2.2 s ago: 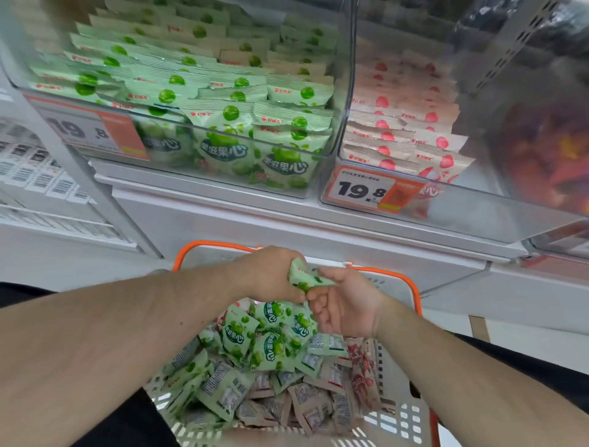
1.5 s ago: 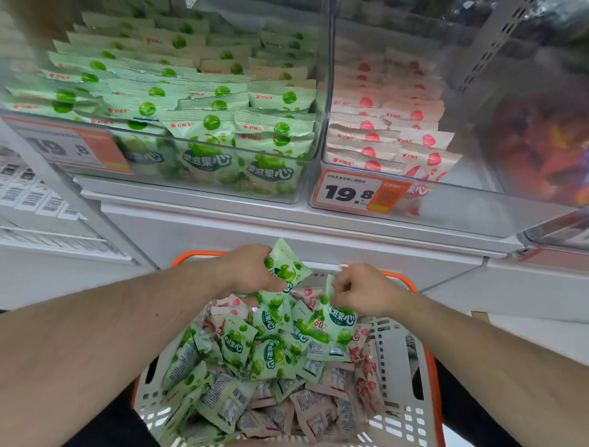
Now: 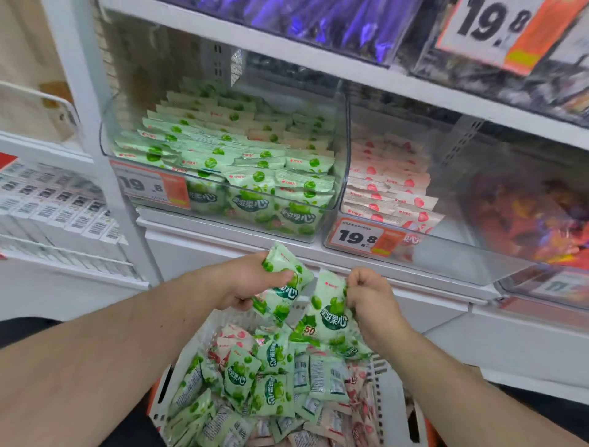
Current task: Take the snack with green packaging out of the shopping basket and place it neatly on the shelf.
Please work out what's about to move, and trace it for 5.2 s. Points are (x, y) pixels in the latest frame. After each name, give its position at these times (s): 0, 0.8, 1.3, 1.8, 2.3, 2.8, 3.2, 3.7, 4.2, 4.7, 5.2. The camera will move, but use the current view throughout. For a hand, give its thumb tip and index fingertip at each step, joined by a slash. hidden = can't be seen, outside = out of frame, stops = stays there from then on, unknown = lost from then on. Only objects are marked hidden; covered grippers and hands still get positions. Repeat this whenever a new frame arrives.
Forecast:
bunch of green snack packets: (285, 281) (267, 183) (235, 126) (204, 83) (183, 85) stops
bunch of green snack packets: hidden hidden hidden hidden hidden hidden hidden hidden hidden (275, 340) (273, 295)
left hand: (295, 272)/(287, 272) (272, 186)/(267, 168) (225, 95)/(240, 137) (123, 97)/(125, 105) (127, 99)/(127, 107) (126, 99)/(128, 105) (128, 97)/(130, 103) (183, 124)/(179, 129) (252, 303)/(243, 298) (255, 289)/(245, 285) (264, 311)/(257, 299)
right hand: (346, 306)/(349, 294) (276, 148)/(316, 141) (221, 115)/(207, 127) (172, 70)/(201, 75) (158, 91)/(190, 86) (168, 100)/(185, 96) (170, 71)/(190, 89) (198, 85)/(201, 88) (270, 323)/(276, 323) (256, 362)/(266, 356) (276, 300)/(286, 293)

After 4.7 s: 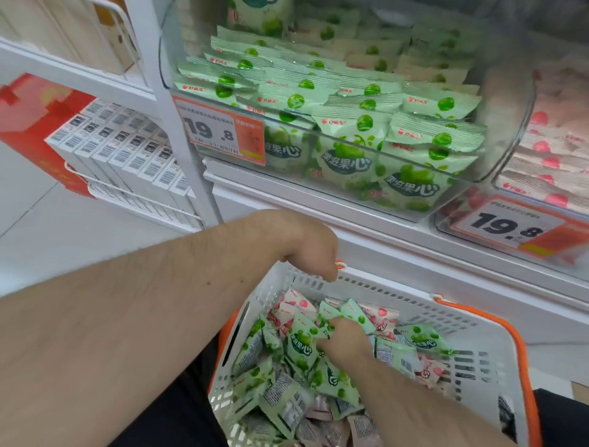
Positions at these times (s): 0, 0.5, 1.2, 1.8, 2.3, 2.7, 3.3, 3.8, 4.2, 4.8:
bunch of green snack packets: (342, 320) (358, 283) (336, 310) (334, 291) (360, 259) (366, 250) (399, 224) (384, 158) (348, 113) outside
green snack packet: hidden (344, 400) (344, 400) (335, 371) (417, 333) (536, 343) hidden hidden hidden hidden
left hand: (335, 272)/(322, 265) (348, 305)/(335, 283) (345, 323)/(338, 305) (342, 303)/(335, 285) (371, 271)/(399, 222) (382, 269)/(405, 242) (420, 155)/(415, 155) (401, 197)/(384, 100) (341, 75)/(315, 40) outside
right hand: (320, 340)/(330, 334) (362, 291)/(373, 282) (369, 285)/(363, 270) (346, 372)/(362, 361) (405, 294)/(427, 309) (468, 261)/(494, 268) (443, 173)/(468, 198) (476, 64)/(527, 40) (314, 77)/(334, 78) outside

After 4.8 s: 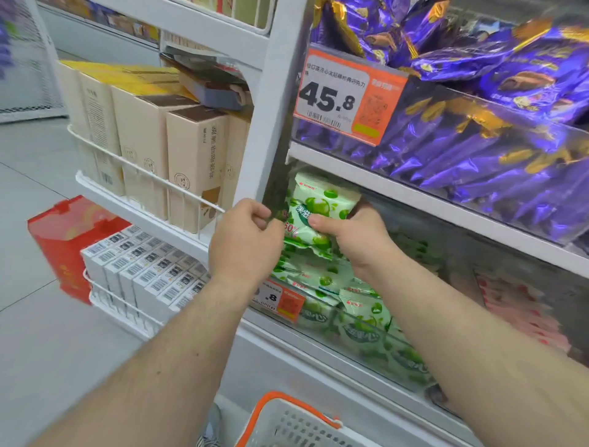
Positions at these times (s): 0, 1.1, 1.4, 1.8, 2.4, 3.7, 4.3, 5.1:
bunch of green snack packets: (319, 214) (291, 212) (292, 211) (286, 219) stops
left hand: (274, 219)/(271, 213) (302, 252)/(284, 209) (300, 253)/(284, 209) (371, 367)/(378, 322) outside/(350, 428) outside outside (414, 362)/(412, 419)
right hand: (305, 223)/(320, 205) (286, 224)/(300, 219) (288, 229)/(306, 226) (370, 320)/(365, 321) outside outside outside (428, 377)/(447, 419)

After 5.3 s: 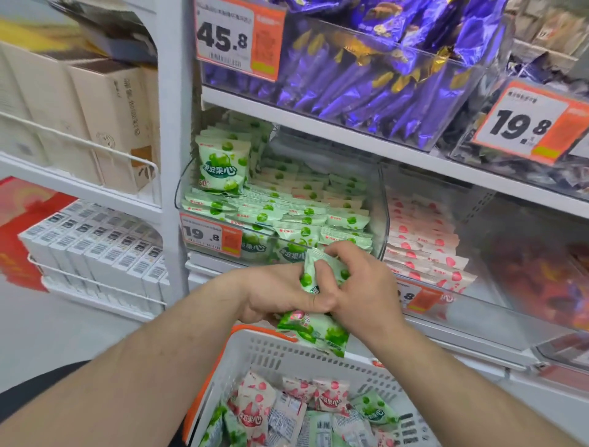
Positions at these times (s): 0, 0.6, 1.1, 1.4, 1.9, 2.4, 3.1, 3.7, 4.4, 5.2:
bunch of green snack packets: (318, 302) (272, 222) (225, 157) (219, 170) (216, 169) (219, 172) (215, 173) (210, 180) (212, 178) (203, 182)
left hand: (341, 306)/(338, 281) (275, 224)/(283, 207) (213, 159)/(202, 147) (208, 172)/(193, 148) (204, 157)/(186, 141) (200, 158)/(201, 157) (204, 182)/(198, 179) (206, 192)/(200, 192) (211, 193)/(206, 171) (246, 228)/(238, 223)
right hand: (321, 259)/(325, 252) (265, 235)/(275, 223) (216, 177)/(239, 160) (208, 195)/(222, 171) (212, 178)/(232, 182) (218, 162)/(236, 147) (220, 189)/(234, 187) (229, 194)/(248, 187) (228, 161)/(230, 185) (244, 189)/(245, 196)

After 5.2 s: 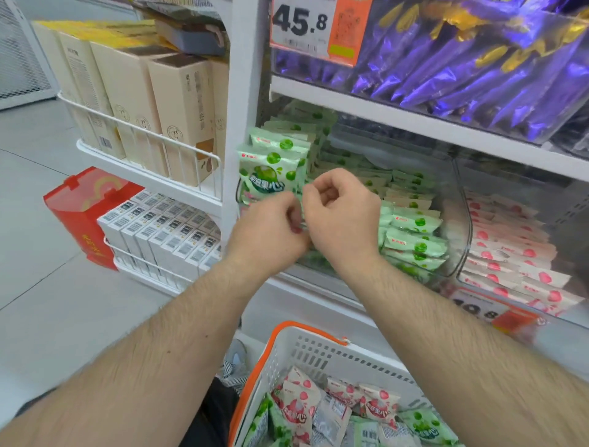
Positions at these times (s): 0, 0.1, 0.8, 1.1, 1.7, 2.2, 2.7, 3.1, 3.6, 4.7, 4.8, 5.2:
bunch of green snack packets: hidden (266, 427) outside (277, 444) (370, 376) (383, 341) (398, 357) (360, 353) (359, 382) (401, 313) (403, 308) (419, 296)
left hand: (310, 227)/(301, 221) (332, 279)/(332, 261) (327, 387)/(321, 362) (340, 377)/(333, 354) (365, 383)/(361, 352) (375, 323)/(372, 333) (391, 344)/(400, 343) (356, 341)/(352, 330) (362, 372)/(363, 365) (397, 283)/(387, 266) (382, 271)/(381, 259) (388, 261)/(396, 257)
right hand: (310, 186)/(311, 193) (319, 223)/(320, 233) outside/(259, 419) (298, 436)/(294, 435) (374, 383)/(387, 397) (424, 386)/(418, 377) (421, 370)/(427, 361) (432, 390)/(414, 356) (413, 401)/(374, 390) (407, 349)/(397, 326) (421, 344)/(406, 321) (429, 289)/(421, 276)

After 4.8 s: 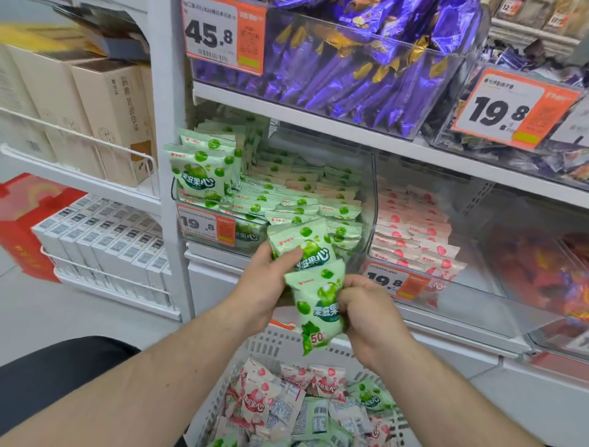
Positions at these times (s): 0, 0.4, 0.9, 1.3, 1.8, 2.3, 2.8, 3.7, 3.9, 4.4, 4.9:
bunch of green snack packets: (310, 277) (322, 266) (319, 253) (306, 252) (301, 202) (280, 149) (265, 157) (266, 158) (266, 158) hidden hidden
left hand: (301, 251)/(301, 241) (304, 241)/(313, 238) (321, 271)/(314, 229) (327, 279)/(314, 238) (309, 220)/(303, 207) (269, 194)/(267, 190) (278, 205)/(277, 205) (279, 237)/(280, 242) (289, 333)/(286, 331) (268, 376)/(262, 369) (272, 375)/(265, 362)
right hand: (336, 309)/(323, 291) (340, 263)/(334, 253) (323, 223)/(321, 228) (334, 214)/(329, 217) (287, 213)/(292, 204) (267, 145)/(290, 145) (259, 167)/(270, 158) (295, 162)/(299, 150) (309, 249)/(303, 249) outside/(227, 428) outside/(267, 443)

